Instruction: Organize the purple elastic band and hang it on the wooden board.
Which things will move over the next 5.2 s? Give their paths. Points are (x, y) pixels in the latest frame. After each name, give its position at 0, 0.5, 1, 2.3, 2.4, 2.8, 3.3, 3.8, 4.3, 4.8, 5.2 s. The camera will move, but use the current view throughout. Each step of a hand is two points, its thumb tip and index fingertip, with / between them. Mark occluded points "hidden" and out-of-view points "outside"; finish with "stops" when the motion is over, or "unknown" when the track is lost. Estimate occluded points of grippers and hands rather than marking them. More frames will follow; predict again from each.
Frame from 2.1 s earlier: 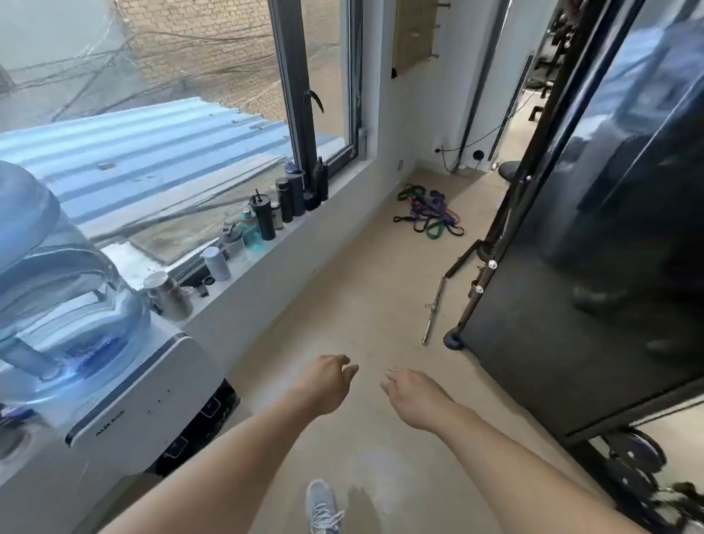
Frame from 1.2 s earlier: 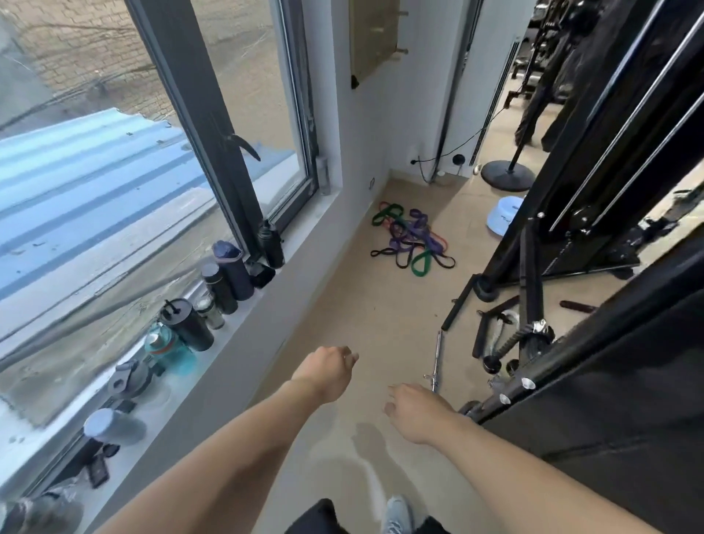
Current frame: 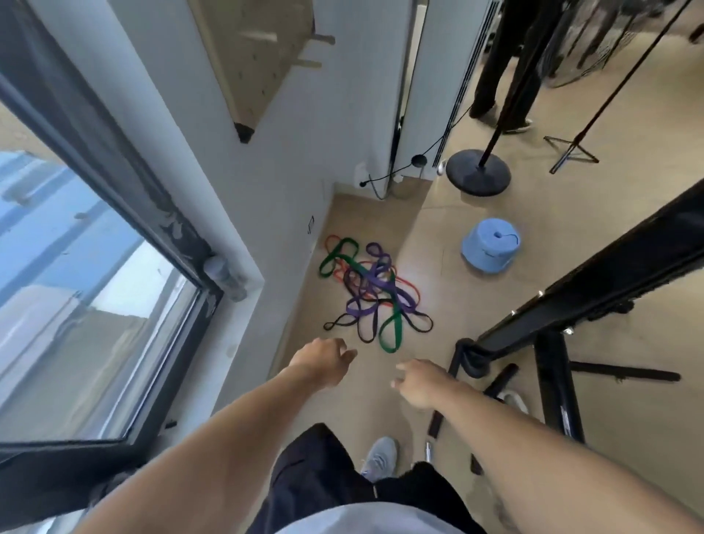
purple elastic band: (374, 286) (374, 286) (374, 286) (374, 286) (374, 286) (374, 286) (374, 286) (374, 286) (372, 279) (404, 274) (413, 250)
left hand: (354, 349)/(344, 355) (378, 227)/(374, 235) (375, 166)/(374, 178) (431, 190)/(441, 195) (434, 192)/(441, 197) (428, 206)/(433, 212) (422, 262)/(424, 266) (406, 281)/(404, 289) (414, 276)/(409, 283) (428, 270)/(414, 278) (427, 244)/(429, 246)
right hand: (392, 378)/(397, 362) (413, 248)/(419, 256) (413, 179)/(413, 184) (432, 176)/(422, 182) (434, 177)/(422, 182) (425, 197)/(421, 202) (412, 257)/(406, 260) (396, 281)/(390, 287) (394, 282)/(391, 286) (406, 266)/(406, 268) (415, 238)/(413, 242)

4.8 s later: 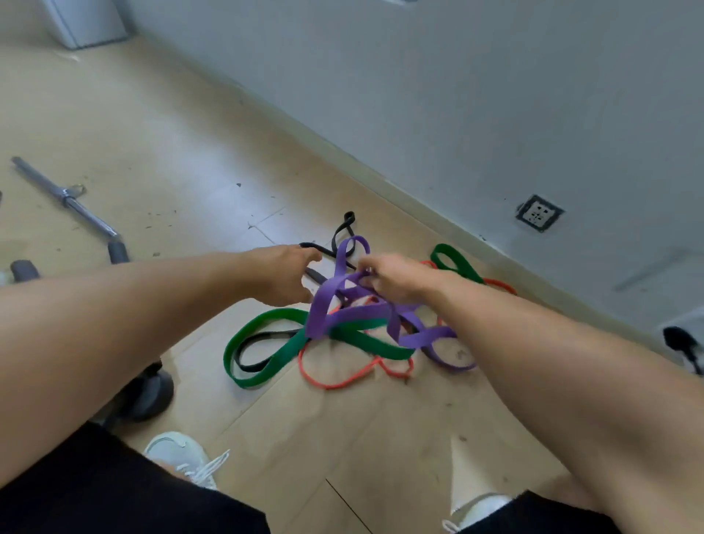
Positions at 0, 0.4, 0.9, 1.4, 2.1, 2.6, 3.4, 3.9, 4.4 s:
purple elastic band: (357, 299) (384, 258) (374, 244) (380, 264) (345, 244) (345, 242) (351, 197) (367, 210) (342, 249)
left hand: (315, 296)/(319, 257) (364, 228)/(356, 229) (418, 173)/(367, 169) (228, 219)/(224, 201) (389, 233)/(347, 221) (287, 267)/(280, 235) (417, 145)/(387, 145) (366, 214)/(347, 195) (392, 181)/(358, 160)
right hand: (365, 280)/(362, 283) (397, 182)/(388, 185) (352, 287)/(348, 260) (411, 260)/(407, 250) (361, 309)/(367, 290) (388, 230)/(391, 209) (359, 259)/(374, 247) (361, 206)/(375, 176) (357, 257)/(353, 229)

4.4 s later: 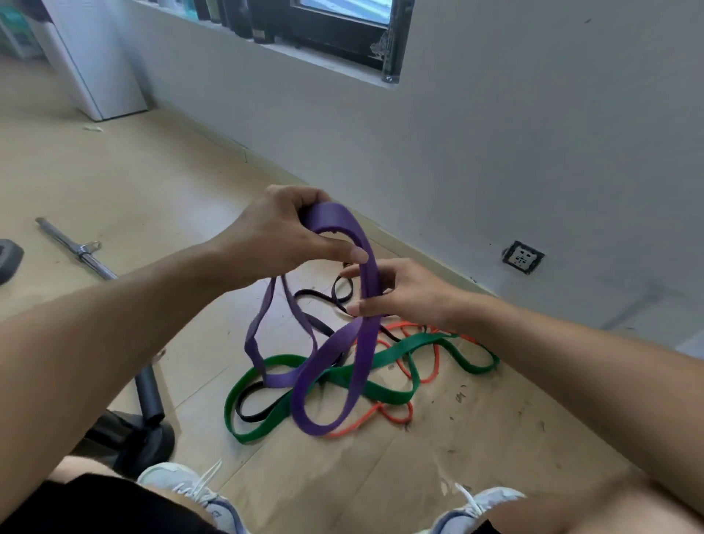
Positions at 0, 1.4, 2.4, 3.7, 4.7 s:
purple elastic band: (336, 303) (305, 310) (349, 302) (302, 362) (316, 345)
left hand: (372, 252)/(345, 232) (325, 215)/(348, 183) (266, 286)/(272, 268) (321, 380)/(319, 347) (330, 353)/(321, 327)
right hand: (348, 310)/(345, 284) (325, 404)/(323, 330) (373, 321)/(366, 294) (344, 366)/(338, 334) (346, 341)/(337, 333)

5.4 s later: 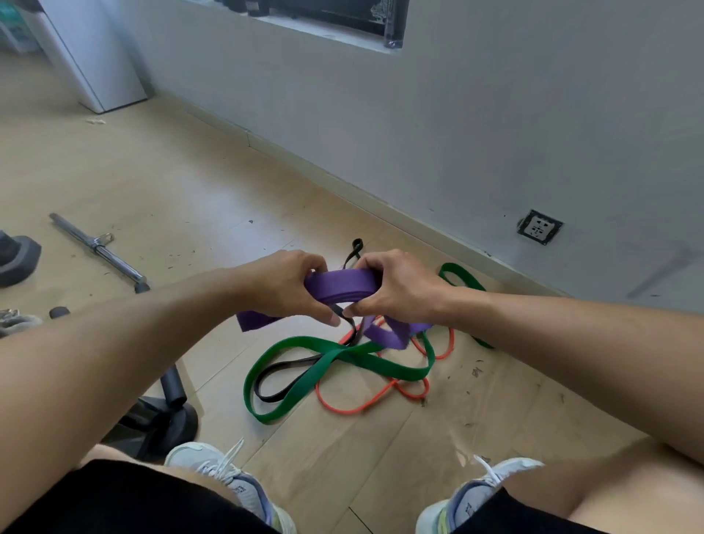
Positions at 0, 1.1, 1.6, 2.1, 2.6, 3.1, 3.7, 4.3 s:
purple elastic band: (343, 295) (339, 292) (295, 291) (306, 330) (356, 318) (346, 309) (348, 298) (380, 310)
left hand: (340, 320)/(327, 287) (318, 262)/(315, 250) (268, 292)/(266, 281) (301, 308)/(303, 293) (336, 296)/(334, 279) (342, 271)/(343, 247) (356, 227)/(343, 207) (354, 247)/(346, 222)
right hand: (344, 311)/(350, 285) (407, 299)/(403, 304) (404, 268)/(396, 288) (392, 336)/(387, 301) (346, 322)/(355, 304) (338, 314)/(339, 291) (328, 287)/(329, 272) (353, 288)/(361, 279)

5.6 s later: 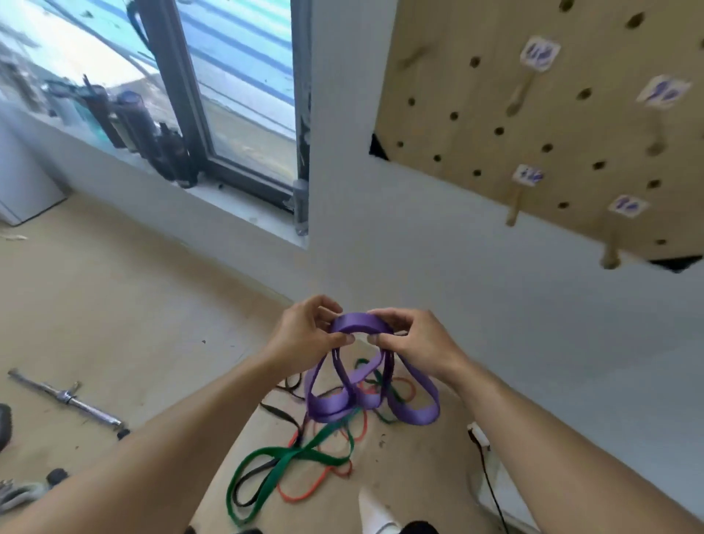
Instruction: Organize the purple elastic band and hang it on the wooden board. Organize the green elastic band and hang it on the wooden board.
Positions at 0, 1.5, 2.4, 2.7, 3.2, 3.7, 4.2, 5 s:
purple elastic band: (363, 369) (551, 301) (552, 276) (547, 269) (574, 266) (574, 266) hidden hidden
green elastic band: (308, 449) (308, 449) (308, 449) (308, 449) (308, 449) (308, 449) (308, 449) (322, 434)
left hand: (351, 342)/(340, 319) (609, 241)/(620, 233) (609, 251)/(610, 228) (603, 253)/(598, 219) (501, 290)/(489, 261) (336, 356)/(328, 330) (260, 461)/(257, 440) (277, 468)/(275, 453)
right hand: (369, 343)/(366, 317) (635, 258)/(657, 246) (613, 242)/(630, 224) (619, 237)/(637, 228) (596, 218)/(608, 212) (376, 323)/(376, 320) (294, 471)/(291, 456) (308, 453)/(302, 444)

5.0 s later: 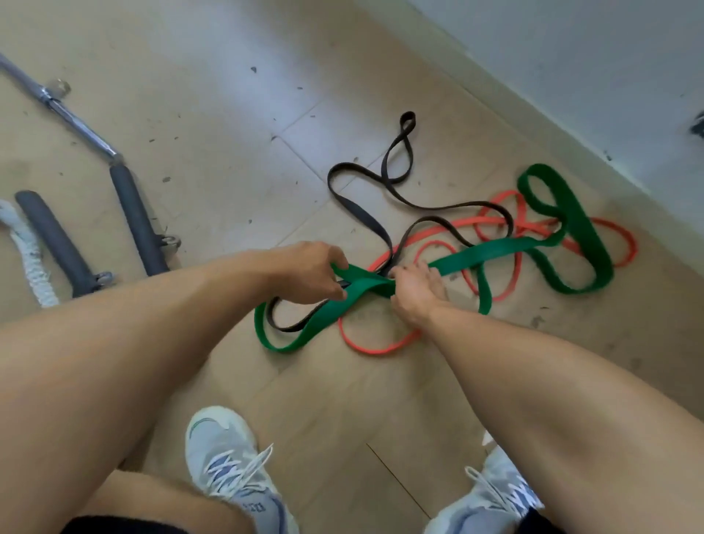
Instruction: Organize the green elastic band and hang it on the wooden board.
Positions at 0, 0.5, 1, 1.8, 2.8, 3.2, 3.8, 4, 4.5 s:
green elastic band: (435, 270) (444, 301) (439, 306) (413, 238) (419, 293) (429, 242) (395, 273) (398, 300) (372, 248)
left hand: (348, 293)/(347, 266) (309, 334)/(313, 289) (404, 362)/(398, 300) unknown
right hand: (400, 291)/(391, 276) (388, 335)/(397, 321) (412, 310)/(437, 270) (396, 329)/(400, 308) (399, 307)/(417, 227) (409, 322)/(434, 299) (384, 317)/(416, 249) (393, 321)/(440, 219) (384, 340)/(392, 286)

